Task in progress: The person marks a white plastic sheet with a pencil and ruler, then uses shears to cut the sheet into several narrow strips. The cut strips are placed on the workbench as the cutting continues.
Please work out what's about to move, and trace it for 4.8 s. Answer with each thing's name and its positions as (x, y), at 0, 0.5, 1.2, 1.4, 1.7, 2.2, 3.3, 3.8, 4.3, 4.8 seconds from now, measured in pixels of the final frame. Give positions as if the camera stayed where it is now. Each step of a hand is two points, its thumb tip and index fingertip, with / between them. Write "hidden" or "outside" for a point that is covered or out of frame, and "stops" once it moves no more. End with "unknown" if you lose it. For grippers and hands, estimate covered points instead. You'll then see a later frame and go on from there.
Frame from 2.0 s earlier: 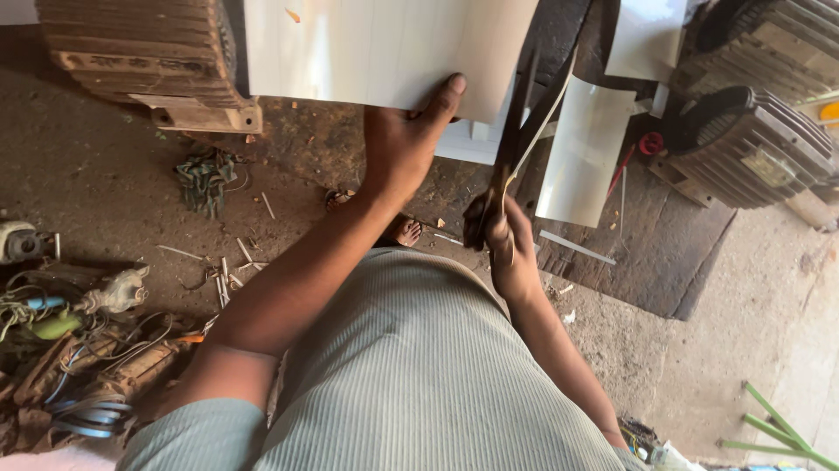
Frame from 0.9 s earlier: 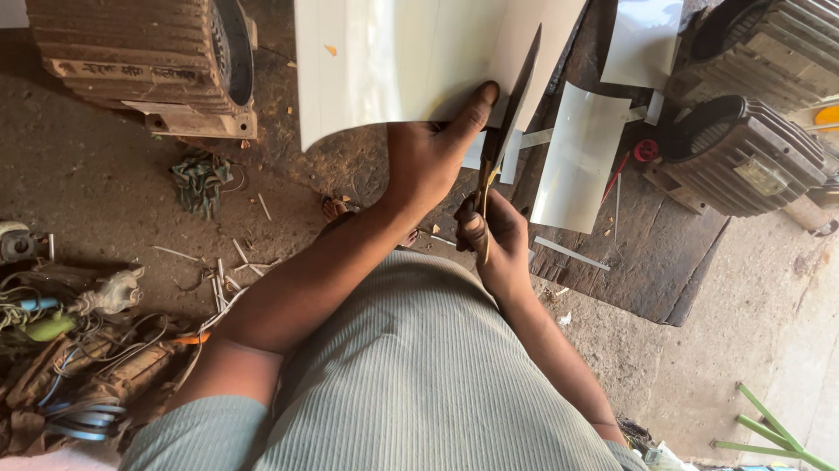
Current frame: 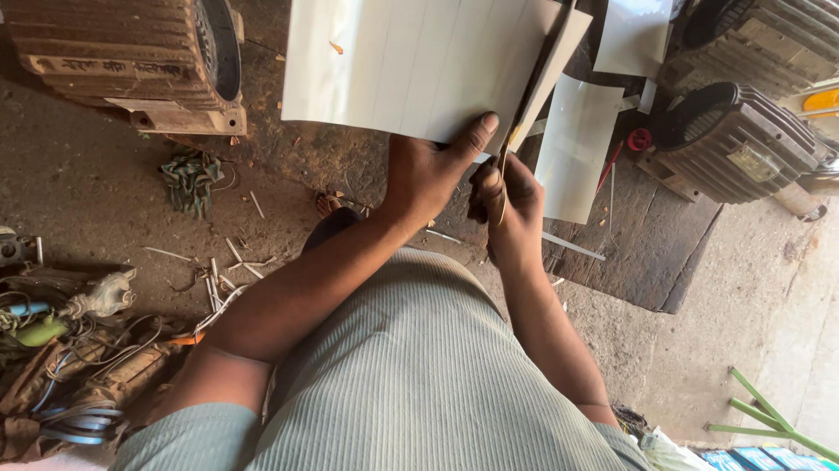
white lined plastic sheet: (419, 63) (342, 82) (332, 76) (333, 74) (321, 71) (298, 43) (308, 60) (289, 76) (246, 78) (245, 71)
brass-handled shears: (513, 131) (469, 162) (460, 162) stops
black smartphone: hidden hidden hidden hidden (507, 355) (753, 314) (824, 254) (761, 242) (725, 227) hidden
left hand: (487, 122)/(479, 123) (396, 123)/(397, 128) (362, 127)/(366, 135) (368, 131)/(372, 134) (354, 125)/(357, 127) (352, 103)/(357, 100) (367, 107)/(365, 105) (348, 119)/(347, 115) (303, 123)/(310, 125) (293, 116)/(303, 124)
right hand: (484, 177)/(475, 183) (471, 188)/(479, 189) (419, 316)/(420, 306) (420, 316)/(421, 302) (548, 374)/(546, 363) (685, 328)/(702, 320) (779, 275)/(808, 256) (706, 264)/(748, 245) (710, 277)/(717, 228) outside

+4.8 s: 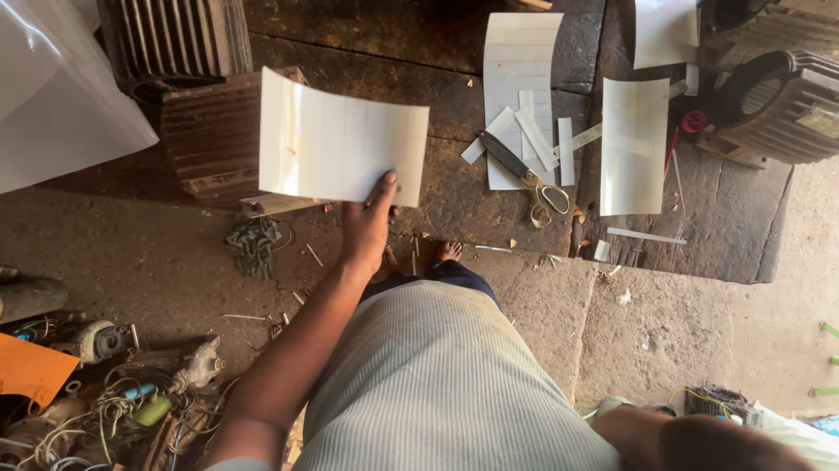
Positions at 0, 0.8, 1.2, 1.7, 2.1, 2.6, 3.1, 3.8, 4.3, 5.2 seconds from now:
white lined plastic sheet: (343, 147) (375, 137) (398, 131) (428, 128) (396, 143) (401, 120) (424, 48) outside outside (464, 19)
brass-handled shears: (530, 178) (530, 178) (530, 178) (530, 178) (526, 183) (520, 200) (517, 233) (529, 202) (542, 192) (533, 196)
left hand: (391, 176)/(395, 179) (424, 175)/(426, 171) (447, 169)/(450, 163) (484, 169)/(479, 164) (464, 169)/(461, 171) (463, 158)/(452, 150) (501, 108)/(481, 90) (535, 63)/(522, 46) (547, 51)/(532, 32) (544, 94)/(524, 71)

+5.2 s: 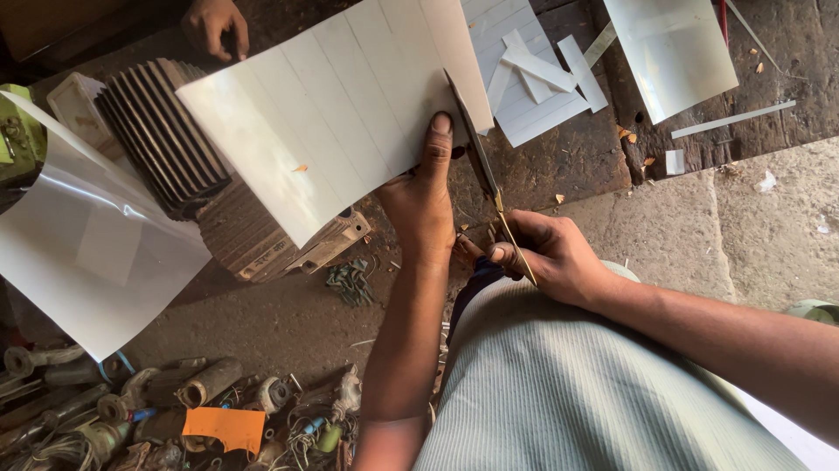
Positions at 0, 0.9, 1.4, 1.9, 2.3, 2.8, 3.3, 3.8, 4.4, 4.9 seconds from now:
white lined plastic sheet: (341, 105) (382, 130) (398, 133) (428, 142) (370, 123) (358, 111) (362, 107) (386, 117) (405, 126) (424, 133)
brass-handled shears: (496, 196) (502, 191) (509, 179) (516, 174) (519, 208) (501, 229) (502, 222) (505, 211) (509, 198) (515, 188)
left hand: (440, 125)/(420, 107) (440, 159)/(427, 147) (451, 166)/(436, 151) (467, 174)/(454, 161) (428, 149)/(420, 133) (430, 131)/(424, 118) (433, 129)/(424, 116) (449, 148)/(439, 133) (463, 162)/(450, 147) (474, 171)/(466, 156)
right hand: (493, 253)/(490, 247) (500, 249)/(495, 248) (503, 236)/(503, 240) (512, 223)/(499, 225) (522, 253)/(506, 246) (503, 284)/(498, 274) (502, 276)/(502, 273) (500, 269)/(504, 269) (501, 255)/(507, 255) (504, 245)/(508, 246)

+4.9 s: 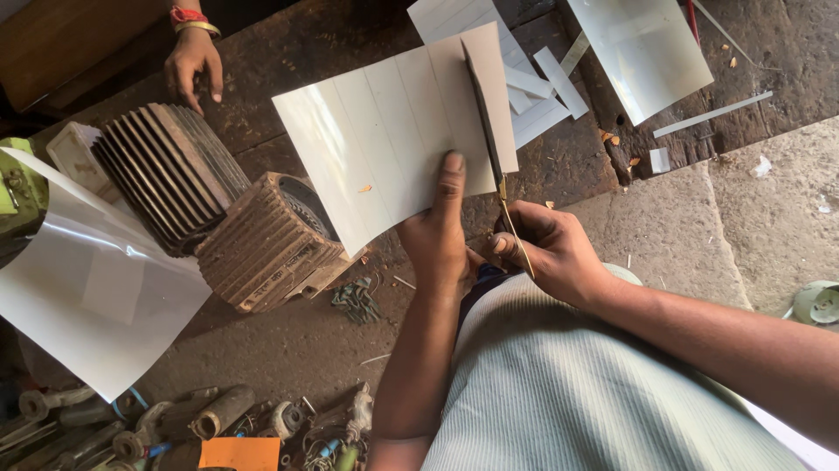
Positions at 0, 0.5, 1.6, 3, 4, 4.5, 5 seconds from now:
white lined plastic sheet: (397, 131) (401, 142) (346, 132) (320, 131) (364, 103) (365, 105) (378, 115)
brass-handled shears: (499, 181) (493, 181) (500, 199) (491, 225) (499, 220) (499, 219) (497, 207)
left hand: (453, 166)/(446, 152) (433, 179)/(423, 164) (390, 159)/(362, 141) (376, 160)/(356, 142) (418, 144)/(409, 129) (422, 141)/(414, 127) (436, 152)/(422, 138)
right hand: (494, 243)/(500, 244) (489, 239)/(498, 243) (502, 255)/(499, 247) (497, 279)/(494, 263) (504, 277)/(501, 265) (499, 280)/(509, 267) (496, 265)/(501, 260)

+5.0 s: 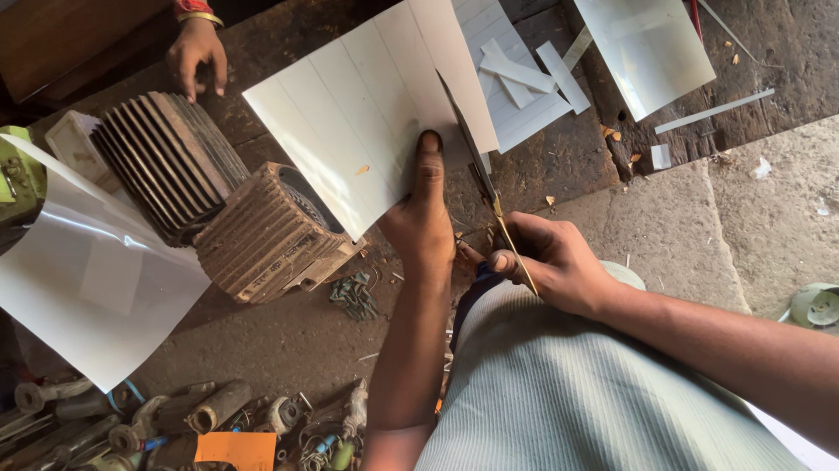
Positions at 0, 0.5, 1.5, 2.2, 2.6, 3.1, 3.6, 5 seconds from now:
white lined plastic sheet: (374, 107) (406, 117) (398, 110) (373, 90) (373, 88) (393, 97) (420, 111) (433, 115)
brass-handled shears: (494, 203) (503, 180) (540, 181) (493, 222) (496, 218) (497, 210) (504, 191) (528, 162)
left hand: (433, 146)/(419, 131) (457, 161)/(447, 146) (426, 146)/(428, 137) (420, 134)/(414, 124) (420, 132)/(408, 119) (432, 145)/(418, 130) (459, 164)/(449, 149) (447, 157)/(440, 151)
right hand: (493, 262)/(498, 257) (500, 245)/(501, 244) (532, 233)/(520, 224) (495, 282)/(494, 270) (493, 277)/(498, 268) (493, 272)/(503, 265) (498, 254)/(498, 249) (519, 222)/(515, 226)

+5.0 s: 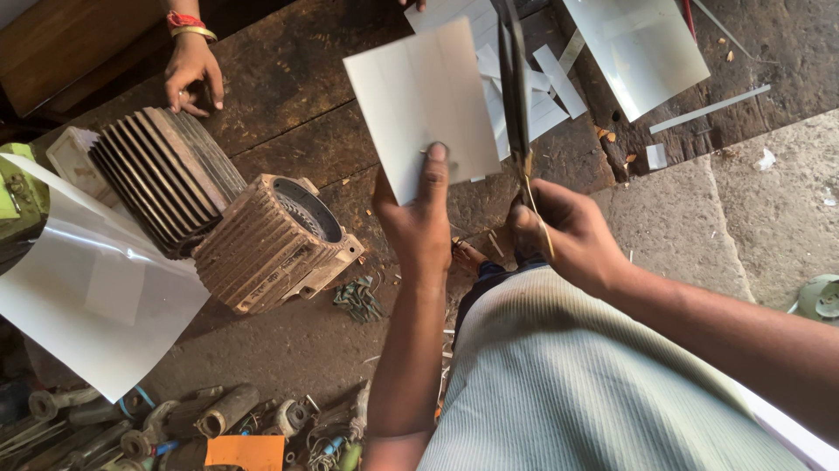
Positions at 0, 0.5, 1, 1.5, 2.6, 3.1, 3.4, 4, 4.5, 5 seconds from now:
white lined plastic sheet: (422, 111) (357, 75) (367, 75) (372, 74) (427, 107) (441, 117) (443, 118) (386, 78) stops
brass-handled shears: (522, 157) (495, 222) (487, 219) (488, 217) (495, 188) (504, 178) (510, 158) (494, 227) (499, 221) (497, 220)
left hand: (437, 154)/(431, 148) (393, 124)/(376, 113) (398, 125)/(382, 114) (402, 125)/(388, 113) (449, 163)/(438, 150) (462, 168)/(455, 163) (454, 165)/(460, 173) (406, 136)/(394, 128) (414, 137)/(390, 114) (393, 136)/(387, 124)
right hand: (514, 218)/(511, 222) (506, 286)/(486, 269) (492, 281)/(487, 270) (489, 281)/(487, 264) (494, 255)/(499, 252) (498, 245)/(500, 244) (500, 218)/(500, 221) (502, 284)/(496, 269) (505, 280)/(509, 272) (499, 279)/(515, 269)

